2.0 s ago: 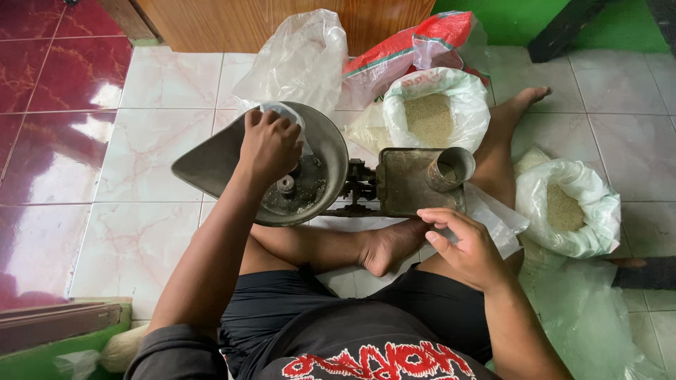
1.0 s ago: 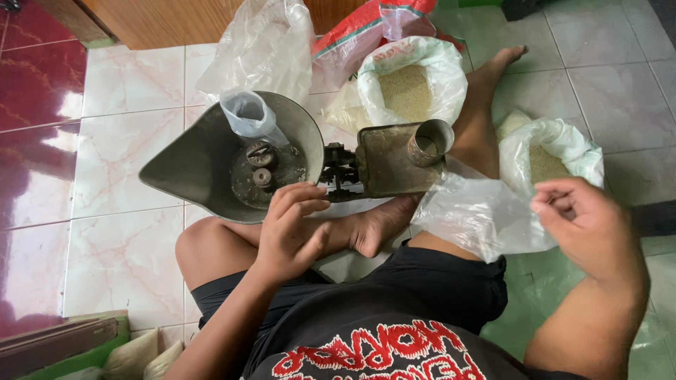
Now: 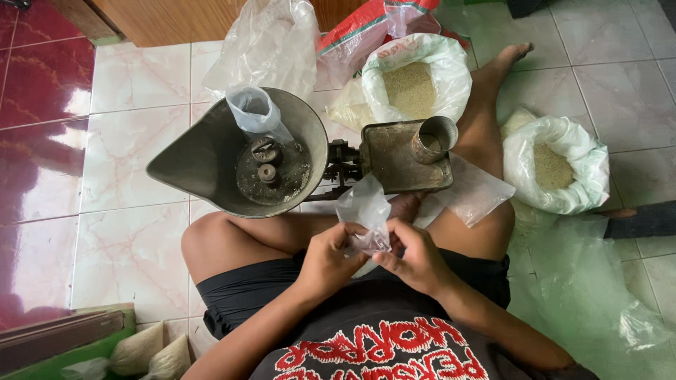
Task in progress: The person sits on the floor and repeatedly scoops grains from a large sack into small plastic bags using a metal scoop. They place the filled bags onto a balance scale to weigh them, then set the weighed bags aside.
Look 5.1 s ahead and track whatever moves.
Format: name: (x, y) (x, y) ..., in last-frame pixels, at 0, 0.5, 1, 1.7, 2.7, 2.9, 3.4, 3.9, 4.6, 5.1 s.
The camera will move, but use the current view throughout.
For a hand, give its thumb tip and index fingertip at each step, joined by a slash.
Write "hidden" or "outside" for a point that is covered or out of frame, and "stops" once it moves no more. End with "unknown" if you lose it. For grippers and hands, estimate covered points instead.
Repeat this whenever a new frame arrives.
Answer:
small clear plastic bag: (364, 214) (358, 219) (365, 226) (357, 233) (356, 228) (353, 229) (361, 249) (362, 248) (375, 234) (369, 229)
left hand: (367, 254)/(365, 233) (361, 246)/(354, 244) (354, 238)/(356, 227) (362, 242)/(356, 261) (347, 244)/(346, 236) (348, 244)/(347, 235) (349, 222)/(352, 232) (344, 221)/(346, 229) (366, 242)/(362, 224) (346, 234)/(356, 227)
right hand: (369, 258)/(378, 241) (381, 225)/(377, 228) (375, 226)/(376, 237) (379, 224)/(383, 251) (371, 207)/(376, 232) (371, 209)/(369, 228) (377, 225)/(378, 241) (376, 232)/(366, 228) (384, 211)/(381, 210) (383, 213)/(380, 207)

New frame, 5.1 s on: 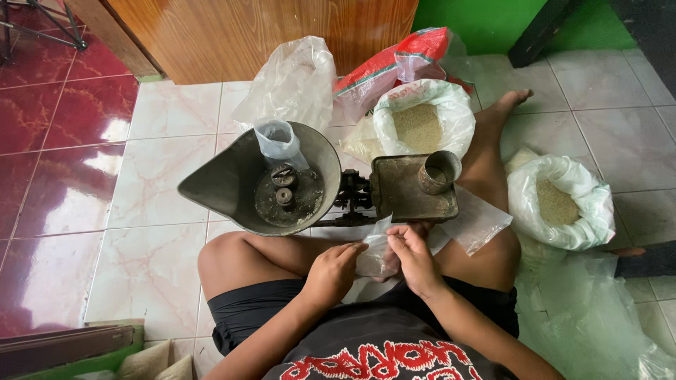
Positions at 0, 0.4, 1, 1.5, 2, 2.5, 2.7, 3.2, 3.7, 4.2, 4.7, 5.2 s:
small clear plastic bag: (377, 251) (374, 266) (379, 260) (380, 259) (370, 249) (367, 244) (371, 240) (379, 205) (377, 207) (370, 218) (371, 223) (367, 218)
left hand: (355, 256)/(365, 249) (361, 265)/(362, 260) (367, 266)/(369, 264) (361, 262)/(361, 263) (365, 258)/(358, 260) (356, 257)/(363, 253) (355, 255)/(363, 254) (355, 206)/(350, 192) (362, 232)/(349, 215) (339, 189)/(342, 194) (327, 205)/(319, 180) (329, 201)/(313, 186)
right hand: (391, 239)/(388, 233) (380, 250)/(378, 241) (385, 242)/(383, 242) (391, 238)/(390, 240) (369, 266)/(372, 249) (381, 261)/(371, 261) (397, 243)/(388, 238) (407, 196)/(420, 198) (419, 197)/(417, 192) (405, 205)/(401, 196) (419, 213)/(413, 208) (405, 216)/(398, 196)

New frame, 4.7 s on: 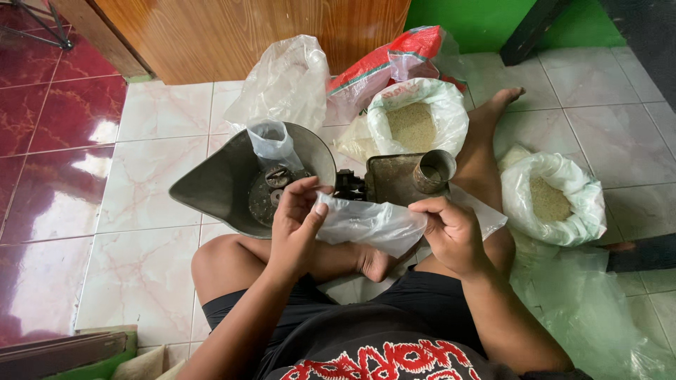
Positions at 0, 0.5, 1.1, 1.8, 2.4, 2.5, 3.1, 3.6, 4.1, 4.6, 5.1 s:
small clear plastic bag: (370, 224) (365, 219) (370, 239) (376, 250) (379, 255) (379, 255) (387, 264) (393, 220) (390, 133) (286, 134) (236, 183)
left hand: (325, 206)/(316, 181) (327, 202)/(310, 187) (395, 281)/(386, 282) (375, 274)/(370, 282) (383, 281)/(378, 285) (387, 285)/(376, 287) (384, 304)/(377, 296) (378, 243)/(365, 237) (419, 225)/(377, 190) (257, 138)/(255, 166) (221, 195)/(224, 200)
right hand: (417, 213)/(411, 208) (404, 215)/(396, 196) (387, 248)/(388, 246) (404, 250)/(394, 246) (405, 289)/(400, 274) (402, 298)/(403, 279) (404, 283)/(402, 285) (414, 250)/(430, 243) (424, 155)/(434, 167) (442, 207)/(429, 185) (481, 206)/(475, 194)

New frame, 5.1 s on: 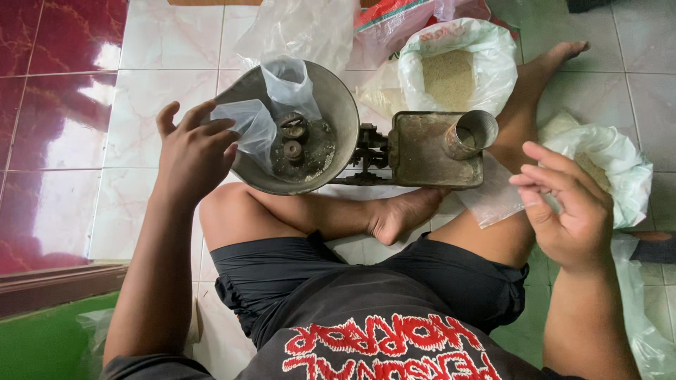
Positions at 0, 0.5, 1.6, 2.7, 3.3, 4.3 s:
small clear plastic bag: (493, 194) (493, 194) (553, 195) (586, 212) (420, 209) (406, 232)
left hand: (230, 141)/(234, 147) (263, 163)/(257, 151) (372, 237)/(373, 228) (426, 225)/(423, 183) (355, 235)/(351, 217) (383, 252)/(370, 251)
right hand: (530, 187)/(526, 171) (500, 211)/(527, 188) (593, 227)/(603, 222) (622, 254)/(640, 231) (453, 218)/(467, 197) (395, 235)/(392, 236)

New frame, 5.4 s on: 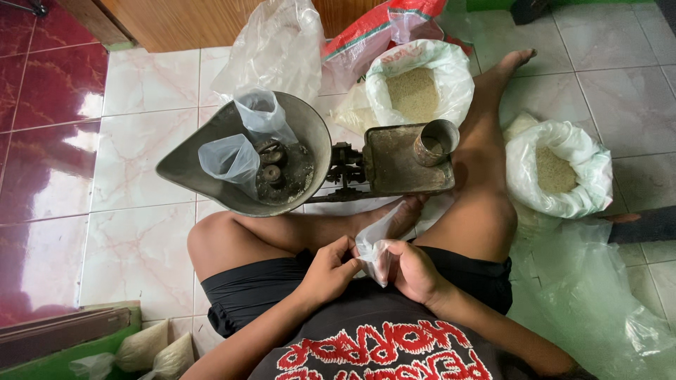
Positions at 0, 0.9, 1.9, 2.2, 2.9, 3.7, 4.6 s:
small clear plastic bag: (376, 243) (377, 250) (364, 255) (372, 255) (364, 239) (357, 248) (376, 244)
left hand: (361, 261)/(357, 259) (354, 259)/(359, 248) (351, 235)/(355, 251) (362, 242)/(362, 253) (346, 232)/(350, 230) (342, 245)/(334, 226) (357, 251)/(359, 243)
right hand: (387, 241)/(380, 272) (375, 241)/(380, 275) (378, 238)/(372, 228) (389, 241)/(377, 229) (389, 226)/(389, 221) (381, 249)/(369, 247) (395, 226)/(390, 224)

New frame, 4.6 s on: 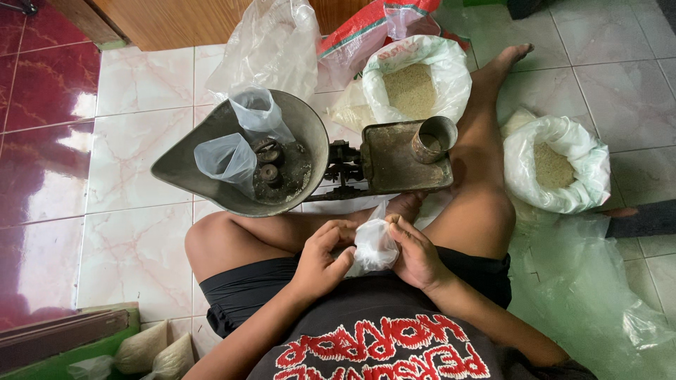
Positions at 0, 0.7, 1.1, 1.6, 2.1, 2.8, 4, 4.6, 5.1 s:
small clear plastic bag: (374, 243) (360, 239) (351, 234) (362, 238) (361, 240) (353, 237) (350, 244) (353, 240) (406, 130)
left hand: (355, 250)/(356, 241) (349, 247)/(341, 252) (355, 253)/(348, 250) (345, 252)/(345, 246) (346, 250)/(337, 250) (344, 253)/(344, 244) (339, 226)/(340, 228) (340, 242)/(339, 243) (315, 224)/(314, 193)
right hand: (393, 224)/(388, 222) (371, 245)/(363, 225) (371, 246)/(362, 236) (383, 242)/(375, 230) (386, 252)/(363, 232) (370, 255)/(356, 236) (361, 264)/(362, 265) (364, 258)/(373, 260) (440, 178)/(427, 174)

